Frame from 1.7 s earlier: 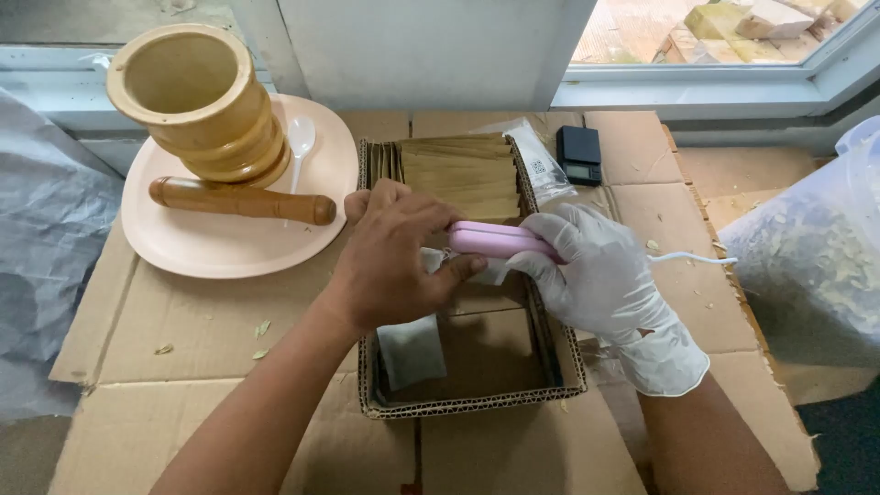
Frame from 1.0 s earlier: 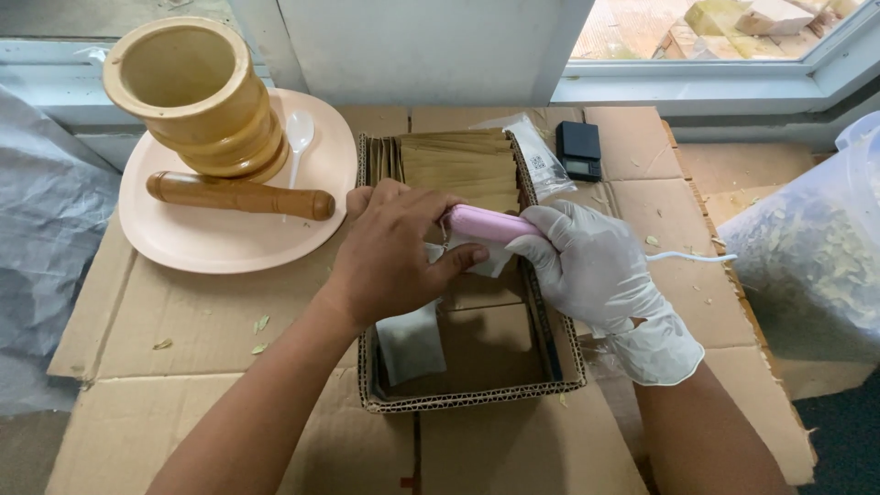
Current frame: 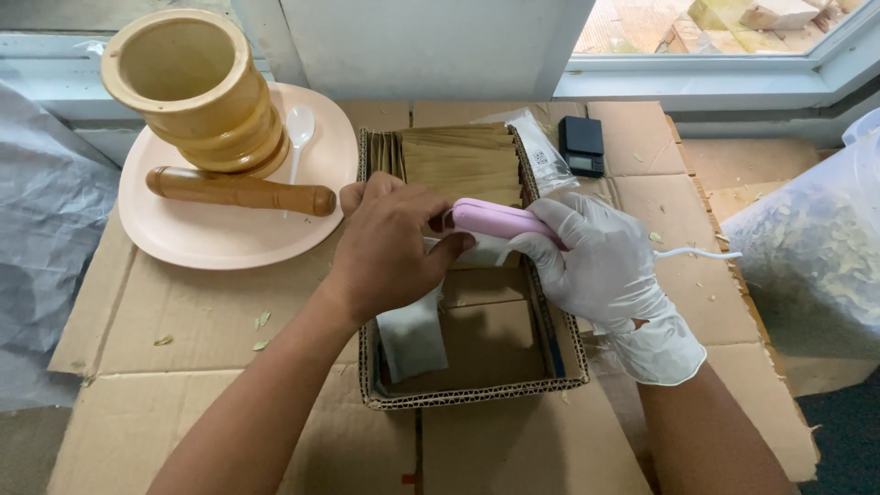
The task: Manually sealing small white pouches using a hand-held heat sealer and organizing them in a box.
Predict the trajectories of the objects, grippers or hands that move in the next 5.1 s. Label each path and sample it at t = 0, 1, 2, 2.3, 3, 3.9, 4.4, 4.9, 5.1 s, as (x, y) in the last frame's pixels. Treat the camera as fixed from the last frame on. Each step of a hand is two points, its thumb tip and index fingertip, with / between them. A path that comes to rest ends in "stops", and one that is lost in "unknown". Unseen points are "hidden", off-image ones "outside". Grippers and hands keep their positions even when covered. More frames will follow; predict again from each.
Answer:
pink hand-held heat sealer: (512, 223) (509, 223) (494, 215) stops
left hand: (468, 236)/(453, 231) (473, 224)/(461, 200) (459, 215)/(441, 201) (461, 213)/(444, 200) (463, 215)/(449, 205) (464, 213)/(450, 197) (463, 213)/(448, 196) (462, 216)/(445, 200) (465, 213)/(452, 196)
right hand: (511, 234)/(525, 218) (507, 235)/(525, 218) (493, 227)/(514, 215) stops

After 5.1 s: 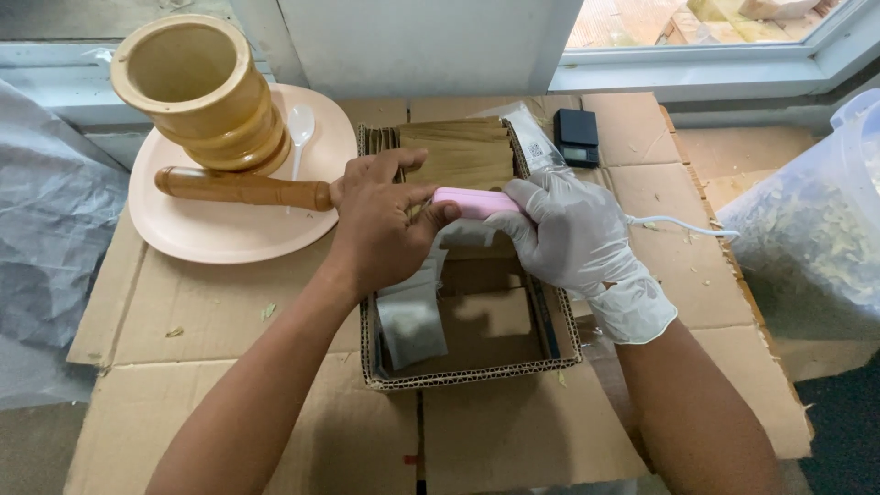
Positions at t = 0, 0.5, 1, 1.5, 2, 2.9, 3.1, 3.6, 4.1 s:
pink hand-held heat sealer: (491, 205) (491, 204) (491, 205) (492, 205) (491, 204) (499, 204) (504, 202) (516, 200) (552, 200)
white tea pouch with string: (466, 234) (466, 233) (466, 234) (466, 234) (466, 233) (474, 230) (476, 233) (477, 251) (477, 251)
left hand: (459, 202)/(446, 186) (458, 205)/(443, 192) (460, 206)/(444, 190) (458, 207)/(442, 191) (461, 207)/(442, 191) (467, 212)/(443, 187) (467, 213)/(448, 178) (475, 216)/(449, 166) (483, 235)/(493, 149)
right hand: (490, 215)/(510, 198) (487, 217)/(508, 199) (487, 217)/(508, 200) (488, 215)/(508, 197) (487, 217)/(510, 202) (492, 217)/(510, 196) (494, 220)/(513, 189) (505, 223)/(525, 174) (535, 226)/(558, 140)

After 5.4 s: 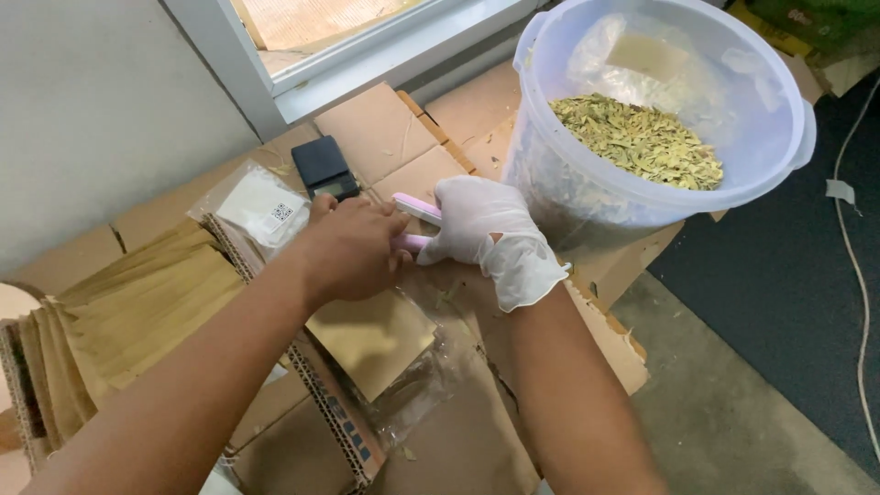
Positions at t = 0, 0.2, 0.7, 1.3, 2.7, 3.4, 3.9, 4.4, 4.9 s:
pink hand-held heat sealer: (421, 228) (414, 228) (423, 291) stops
white tea pouch with string: (276, 371) (276, 371) (256, 369) (228, 365) (197, 395) stops
brown paper envelope: (373, 337) (373, 337) (373, 337) (373, 337) (373, 337) (379, 313) (366, 310) (351, 295) (347, 283)
left hand: (404, 255)/(410, 235) (391, 255)/(398, 240) (282, 337)/(270, 271) (193, 408)/(172, 371) (359, 346)/(310, 247) (378, 360)/(323, 238) (365, 329)/(318, 245) (336, 293)/(299, 224) (335, 280)/(288, 224)
right hand: (414, 259)/(439, 218) (400, 243)/(430, 194) (292, 278)/(280, 256) (204, 380)/(181, 367) (365, 303)/(379, 253) (362, 299)/(371, 252) (346, 302)/(357, 250) (352, 293)/(355, 251) (349, 256)/(349, 219)

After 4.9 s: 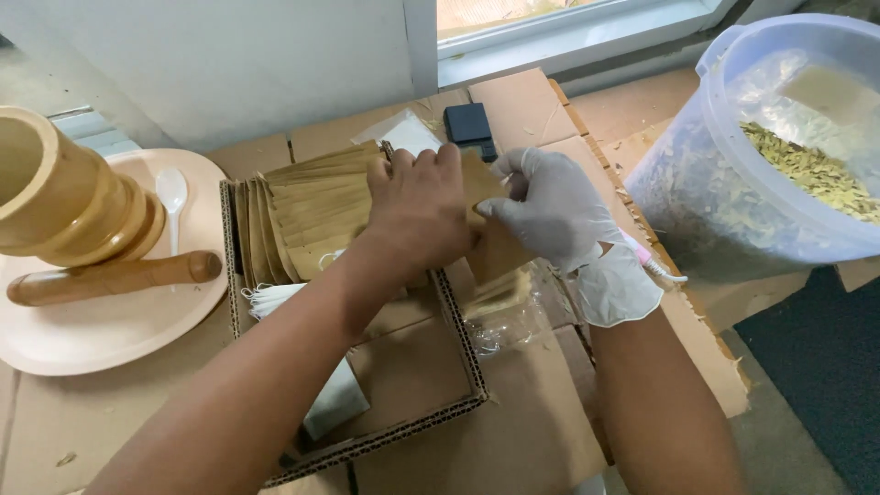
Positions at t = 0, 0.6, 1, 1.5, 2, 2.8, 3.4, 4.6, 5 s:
brown paper envelope: (488, 230) (485, 179) (391, 200) (319, 237) (308, 241) (292, 252) (323, 249) (330, 278) (332, 283)
left hand: (478, 224)/(450, 167) (451, 161)/(460, 153) (397, 236)/(337, 87) (319, 263)/(314, 166) (334, 252)/(297, 208) (253, 252)/(266, 192) (345, 294)/(320, 183) (359, 308)/(340, 236) (383, 313)/(344, 246)
right hand: (490, 209)/(497, 178) (484, 193)/(484, 170) (428, 208)/(449, 231) (357, 246)/(352, 219) (354, 256)/(350, 240) (371, 233)/(376, 171) (367, 238)/(385, 177) (378, 236)/(375, 194) (371, 228)/(376, 203)

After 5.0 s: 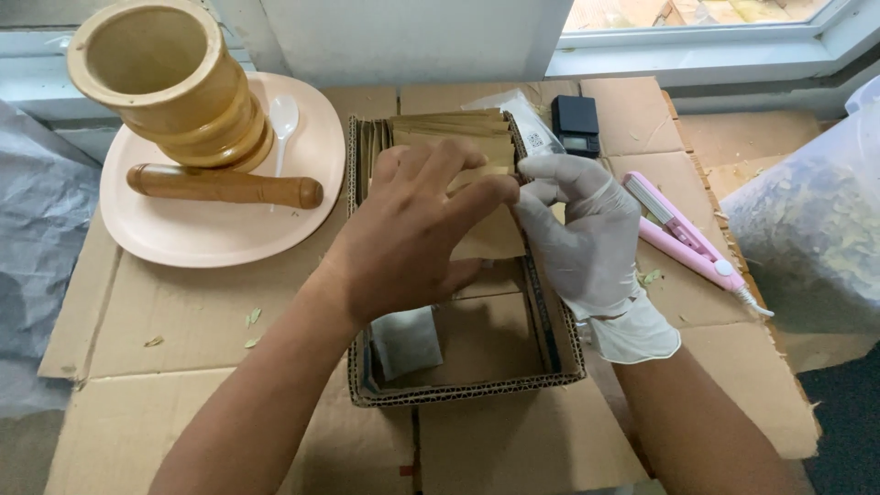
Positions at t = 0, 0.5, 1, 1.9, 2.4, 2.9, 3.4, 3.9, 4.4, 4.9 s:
brown paper envelope: (491, 227) (484, 216) (479, 175) (453, 160) (458, 161) (459, 158) (459, 160) (479, 170) (486, 167) (493, 162)
left hand: (513, 271)/(503, 196) (481, 246)/(498, 159) (442, 218)/(481, 122) (455, 188)/(435, 109) (443, 186)/(442, 109) (482, 181)/(431, 97) (488, 199)/(420, 74) (499, 240)/(461, 108) (491, 260)/(458, 107) (497, 267)/(459, 108)
right hand: (517, 187)/(528, 164) (511, 213)/(497, 207) (505, 187)/(512, 211) (454, 177)/(446, 157) (480, 162)/(464, 162) (477, 154)/(456, 159) (486, 196)/(451, 179) (500, 214)/(492, 204) (494, 189)/(501, 206) (513, 178)/(497, 165)

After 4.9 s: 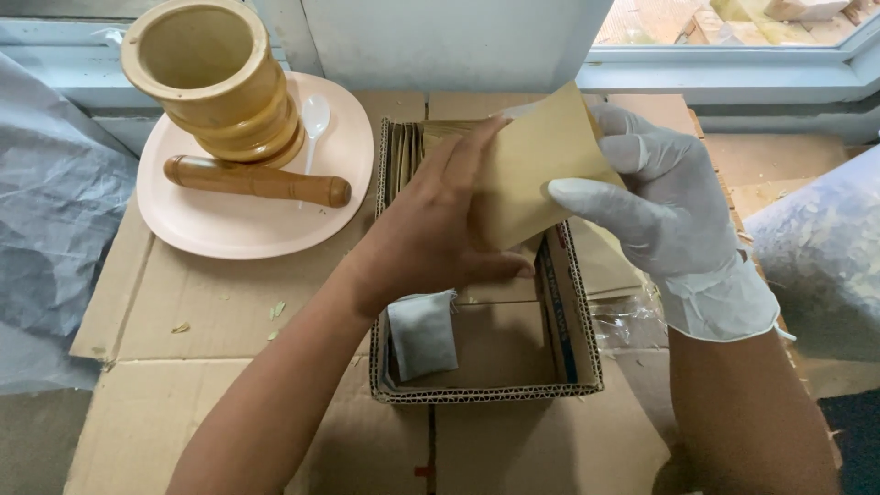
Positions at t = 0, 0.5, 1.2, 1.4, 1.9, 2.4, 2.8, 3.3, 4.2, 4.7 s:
white tea pouch with string: hidden hidden hidden hidden hidden hidden (565, 148) (559, 151) (528, 160) (519, 153)
brown paper envelope: (535, 170) (531, 181) (506, 216) (501, 219) (501, 222) (506, 227) (506, 233) stops
left hand: (528, 274)/(502, 117) (545, 289)/(505, 108) (541, 262)/(502, 198) (538, 258)/(501, 195) (528, 267)/(494, 164) (536, 287)/(495, 167) (535, 282)/(497, 179) (536, 282)/(494, 184) (536, 287)/(488, 188) (537, 283)/(486, 188)
right hand: (558, 187)/(541, 175) (551, 205)/(545, 209) (505, 245)/(508, 223) (526, 237)/(504, 206) (535, 233)/(533, 184) (533, 199)/(542, 195) (591, 121)/(590, 92) (556, 157)/(570, 121) (515, 176)/(532, 161) (507, 189)/(520, 169)

